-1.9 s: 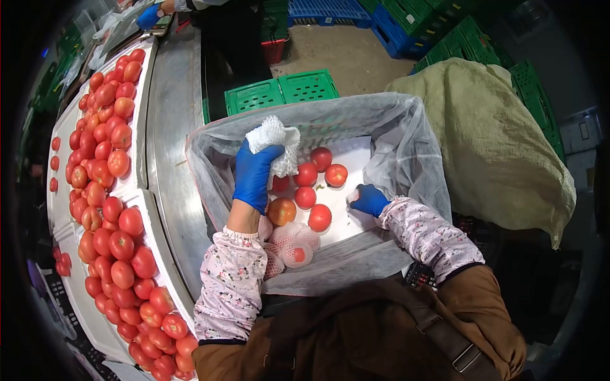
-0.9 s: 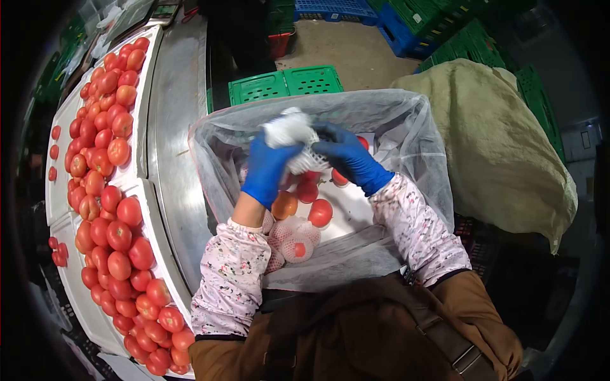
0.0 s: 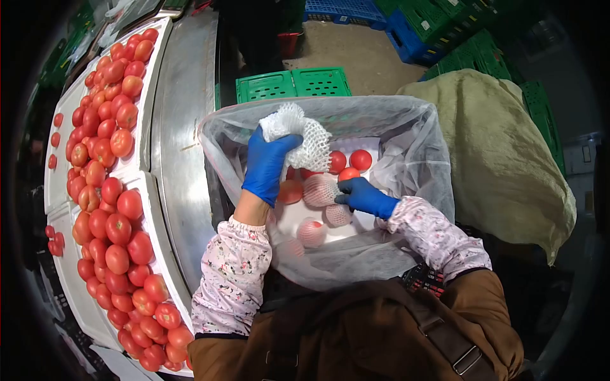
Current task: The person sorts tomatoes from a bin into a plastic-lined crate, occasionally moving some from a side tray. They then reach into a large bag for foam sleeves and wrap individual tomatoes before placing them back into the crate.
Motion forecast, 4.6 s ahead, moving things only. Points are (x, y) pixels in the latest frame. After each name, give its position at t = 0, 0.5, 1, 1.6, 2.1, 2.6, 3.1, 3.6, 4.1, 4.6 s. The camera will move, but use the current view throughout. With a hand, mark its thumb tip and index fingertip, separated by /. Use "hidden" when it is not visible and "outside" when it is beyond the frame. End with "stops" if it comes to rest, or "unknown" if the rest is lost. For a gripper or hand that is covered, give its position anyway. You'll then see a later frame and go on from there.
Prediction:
bunch of white foam sleeves: (297, 135) (314, 144) (285, 136) (286, 136) (293, 137) (314, 147) (526, 214) (549, 164) (545, 158) hidden
tomato with removable foam net: (320, 190) (346, 180) (346, 180) (346, 180) (346, 180) hidden hidden hidden hidden hidden
tomato with removable foam net: (337, 214) (337, 214) (310, 225) (346, 234) (346, 234) hidden hidden hidden hidden hidden
left hand: (297, 139)/(290, 118) (339, 172)/(341, 136) (297, 138)/(283, 110) (300, 138)/(283, 108) (304, 140)/(289, 110) (325, 166)/(317, 133) (337, 172)/(322, 129) (344, 159)/(323, 116) (319, 151)/(309, 111) (327, 152)/(329, 130)
right hand: (338, 198)/(338, 195) (346, 147)/(331, 138) (329, 224)/(320, 210) (343, 213)/(343, 207) (321, 232)/(316, 225) (320, 158)/(321, 99) (502, 244)/(540, 190) (545, 172)/(557, 160) (539, 180)/(546, 156) (514, 242)/(510, 229)

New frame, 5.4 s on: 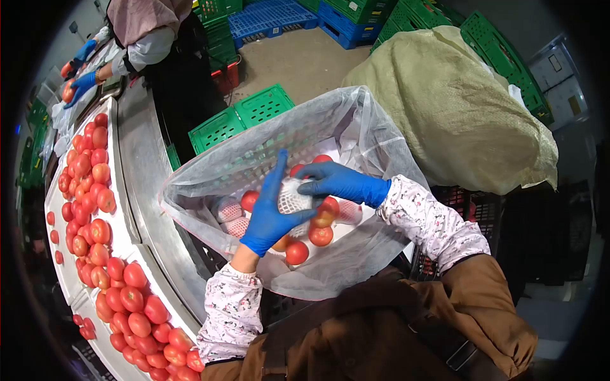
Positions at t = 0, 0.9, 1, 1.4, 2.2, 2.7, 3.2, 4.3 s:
second bunch of white foam sleeves: (295, 200) (248, 182) (245, 181) (235, 183) (260, 178) (196, 191) (194, 192) (249, 173)
tomato with removable foam net: (349, 211) (336, 206) (326, 191) (300, 153) (337, 196) (337, 196) hidden hidden
tomato with removable foam net: (236, 226) hidden hidden hidden hidden hidden (261, 213) hidden
left hand: (299, 192)/(284, 156) (257, 183)/(247, 161) (256, 183)/(245, 162) (244, 177)/(233, 158) (261, 180)/(251, 145) (194, 179)/(177, 169) (192, 182)/(176, 170) (249, 177)/(235, 158)
right hand: (303, 189)/(295, 185) (336, 190)/(337, 189) (329, 167)/(330, 168) (322, 132)/(325, 130) (269, 153)/(269, 148) (232, 238)/(225, 235) (252, 190)/(250, 191) (262, 153)/(259, 147)

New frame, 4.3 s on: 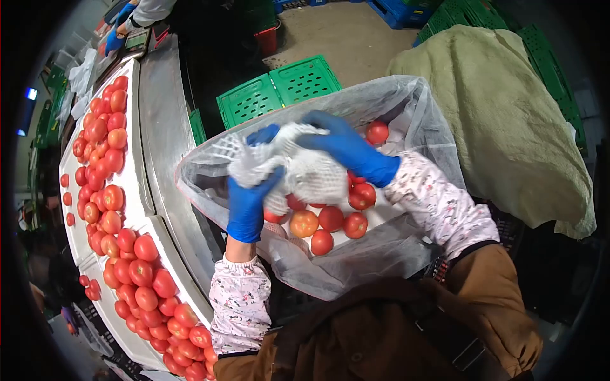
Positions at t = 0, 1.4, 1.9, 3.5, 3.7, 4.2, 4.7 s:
second bunch of white foam sleeves: (281, 164) (259, 171) (236, 160) (322, 216) (516, 293) (546, 139) (544, 141)
left hand: (281, 170)/(267, 143) (250, 178)/(242, 158) (242, 164)/(216, 149) (321, 223)/(339, 197) (339, 244)/(361, 228) (285, 182)/(301, 176) (299, 189)/(319, 168)
right hand: (301, 141)/(296, 133) (284, 157)/(267, 155) (290, 246)/(290, 241) (330, 233)/(311, 216) (531, 273)/(547, 254) (531, 129)/(539, 120) (522, 135)/(526, 125)

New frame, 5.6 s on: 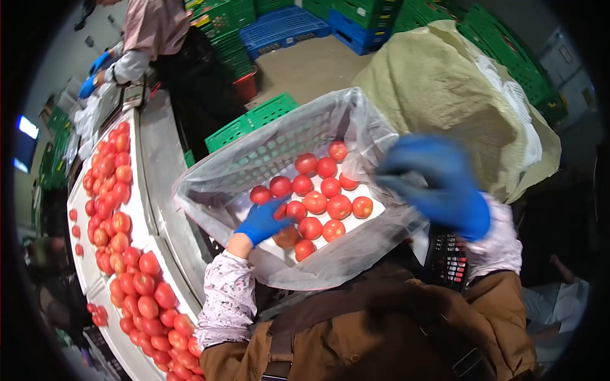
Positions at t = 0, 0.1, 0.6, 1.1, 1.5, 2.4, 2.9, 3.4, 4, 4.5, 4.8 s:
red tomato: (339, 207) (339, 207) (315, 209) (289, 200) (302, 195) (284, 203) (429, 222) hidden hidden hidden hidden
large red tomato: hidden hidden hidden hidden hidden hidden hidden hidden (330, 208) (298, 194) (263, 189)
left hand: (289, 227)/(283, 208) (284, 264)/(273, 240) (230, 323)/(235, 319) (239, 268)/(239, 254) (305, 211)/(282, 181) (274, 194)/(281, 185) (273, 200)/(279, 191) (281, 199)/(287, 191) (235, 184)/(238, 176) (295, 208)/(280, 169) (253, 188)/(263, 172)
right hand: (393, 174)/(391, 164) (338, 188)/(334, 180) (303, 208)/(296, 200) (285, 196)/(279, 199) (301, 226)/(288, 185) (283, 226)/(279, 211) (428, 231)/(408, 216) (485, 224)/(485, 221) (333, 211)/(326, 209) (298, 176)/(287, 188) (298, 207)/(297, 206)

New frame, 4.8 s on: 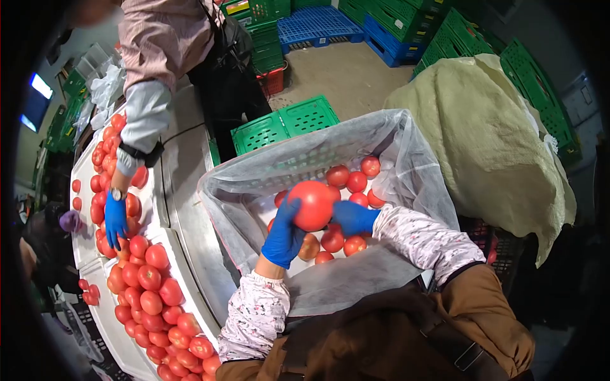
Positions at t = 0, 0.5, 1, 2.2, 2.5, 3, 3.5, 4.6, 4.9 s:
large red tomato: (311, 206) (293, 209) (308, 224) (317, 217) (311, 218) (285, 211) (301, 218) (299, 235) (299, 230)
red tomato: (335, 223) (333, 201) (341, 201) (509, 293) hidden hidden hidden hidden hidden
orange-red tomato: (378, 226) (378, 226) (378, 226) (378, 226) (378, 226) (370, 231) (354, 203) (291, 188) (289, 186)
left hand: (302, 204)/(310, 186) (316, 220)/(302, 192) (300, 201)/(312, 196) (307, 201)/(325, 203) (324, 225)/(323, 207) (303, 214)/(289, 189) (301, 210)/(300, 193) (265, 191)/(308, 186) (263, 189)/(305, 185)
right hand: (329, 221)/(326, 219) (331, 213)/(321, 201) (356, 184)/(338, 181) (515, 289)/(509, 290) (495, 269)/(490, 270) (368, 228)/(365, 222) (356, 180)/(336, 204) (358, 208)/(349, 197) (360, 224)/(335, 195)

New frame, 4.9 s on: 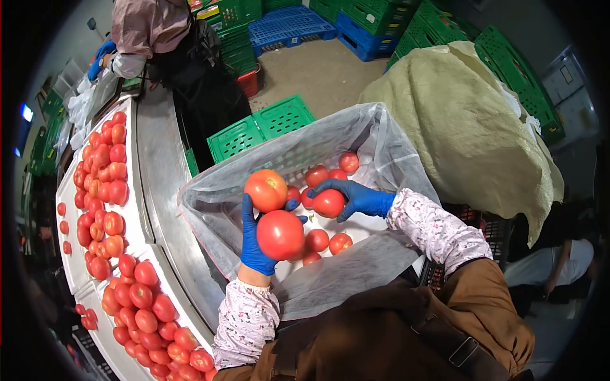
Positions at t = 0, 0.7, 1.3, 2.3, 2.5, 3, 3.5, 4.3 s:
large red tomato: (280, 234) (272, 233) (96, 234) hidden hidden hidden hidden hidden
orange-red tomato: (266, 190) (258, 189) (106, 229) hidden hidden hidden hidden hidden
red tomato: (329, 202) (342, 203) (341, 193) hidden hidden hidden hidden hidden
red tomato: (309, 198) (309, 198) (309, 198) (309, 198) (309, 198) (306, 202) (467, 241) hidden
left hand: (240, 196)/(283, 188) (229, 198)/(269, 191) (93, 232)/(94, 226) (127, 214)/(126, 206) (199, 205)/(205, 183) (270, 197)/(273, 187) (284, 205)/(289, 196) (294, 201)/(298, 193)
right hand: (342, 222)/(314, 195) (358, 195)/(326, 194) (346, 183)/(328, 180) (353, 177)/(348, 172) (326, 197)/(316, 186) (305, 200)/(297, 196) (485, 244)/(469, 223) (457, 232)/(448, 233)

